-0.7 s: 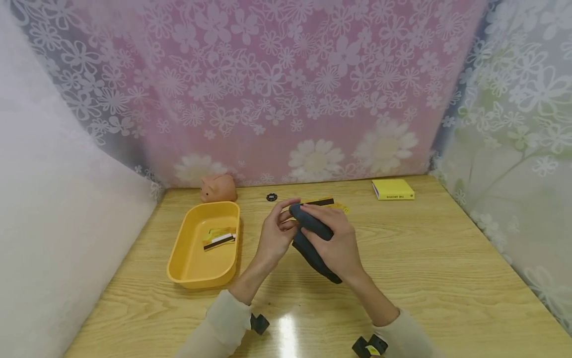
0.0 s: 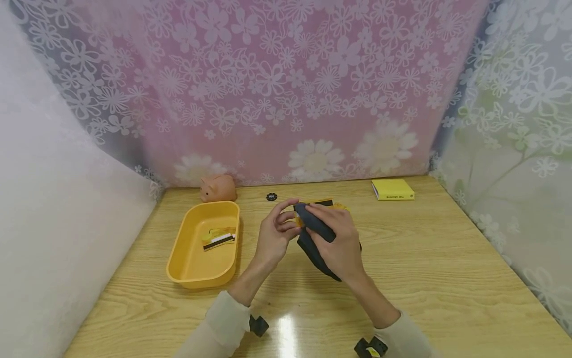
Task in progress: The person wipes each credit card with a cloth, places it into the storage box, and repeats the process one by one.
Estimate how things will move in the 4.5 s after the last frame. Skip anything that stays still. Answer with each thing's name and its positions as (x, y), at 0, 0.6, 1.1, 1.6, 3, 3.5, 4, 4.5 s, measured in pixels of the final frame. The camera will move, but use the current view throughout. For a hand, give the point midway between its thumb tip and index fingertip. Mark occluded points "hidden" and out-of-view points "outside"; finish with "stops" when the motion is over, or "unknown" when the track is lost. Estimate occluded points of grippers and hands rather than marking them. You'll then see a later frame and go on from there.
yellow credit card: (315, 207) (306, 213) (307, 211) (310, 212) (308, 212) (311, 214) (298, 220) (238, 209)
dark gray cloth: (315, 240) (347, 234) (315, 247) (303, 246) (311, 242) (312, 244) (337, 238) (372, 234)
left hand: (306, 213) (300, 211) (301, 212) (298, 217) (298, 215) (301, 217) (289, 218) (231, 210)
right hand: (313, 220) (345, 209) (312, 226) (299, 227) (308, 220) (307, 223) (335, 216) (371, 209)

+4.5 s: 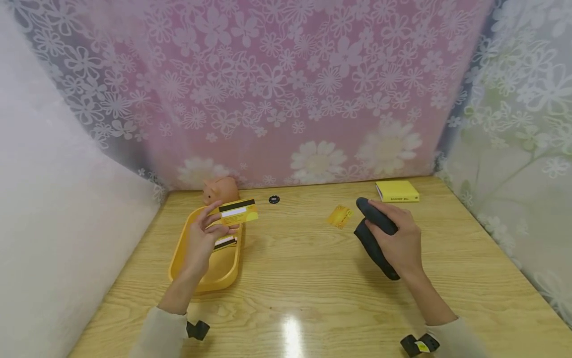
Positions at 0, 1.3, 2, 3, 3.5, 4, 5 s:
yellow credit card: (239, 212) (222, 238) stops
dark gray cloth: (374, 237) (390, 239) (395, 240) (392, 238) (388, 234) stops
left hand: (232, 213) (217, 236) (221, 233) (285, 209) (325, 211) (341, 217) (339, 225)
right hand: (374, 212) (390, 212) (394, 212) (391, 209) (388, 205) stops

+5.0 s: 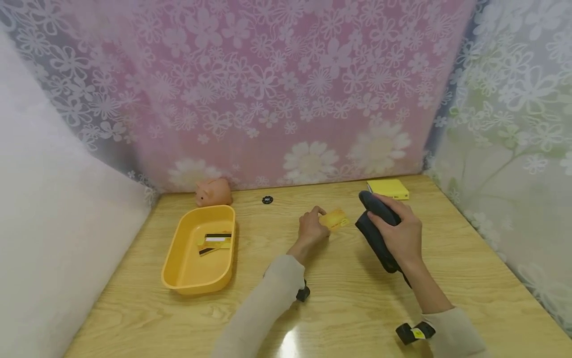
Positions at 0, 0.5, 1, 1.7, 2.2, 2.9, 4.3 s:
yellow credit card: (333, 220) (326, 212) (312, 212) (318, 204) (306, 207) (298, 210) (301, 215)
dark gray cloth: (376, 231) (366, 230) (337, 234) (308, 240) (310, 238) (337, 233) (316, 241)
left hand: (332, 224) (326, 213) (315, 212) (306, 212) (301, 210) (294, 211) (298, 215)
right hand: (376, 202) (365, 203) (335, 210) (305, 220) (306, 216) (335, 208) (312, 220)

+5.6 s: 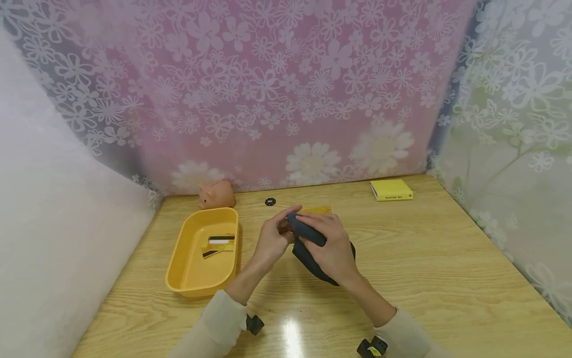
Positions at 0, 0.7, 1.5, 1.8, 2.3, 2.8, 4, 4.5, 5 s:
yellow credit card: (314, 213) (306, 219) (300, 219) (302, 220) (309, 211) (310, 210) (315, 206) (309, 214) (306, 216)
dark gray cloth: (309, 247) (337, 239) (350, 236) (349, 235) (340, 234) (320, 240) (316, 238) (343, 233) (326, 241)
right hand: (305, 227) (334, 216) (348, 212) (347, 211) (337, 212) (318, 217) (314, 217) (344, 209) (325, 218)

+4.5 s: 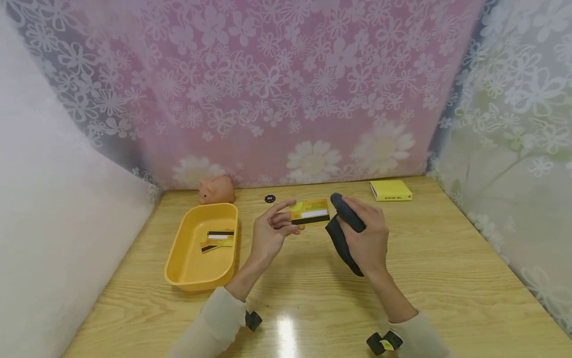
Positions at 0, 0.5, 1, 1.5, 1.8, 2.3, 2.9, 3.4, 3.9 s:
yellow credit card: (310, 212) (307, 214) (317, 211) (310, 216) (308, 216) (307, 216) (304, 217) (288, 222) (230, 219)
dark gray cloth: (344, 232) (327, 239) (309, 248) (336, 239) (352, 237) (324, 245) (316, 245) (357, 242) (408, 250)
left hand: (303, 213) (304, 215) (307, 216) (305, 217) (302, 216) (304, 216) (299, 220) (282, 222) (225, 220)
right hand: (345, 208) (326, 217) (307, 226) (336, 215) (352, 212) (322, 223) (312, 224) (356, 218) (400, 224)

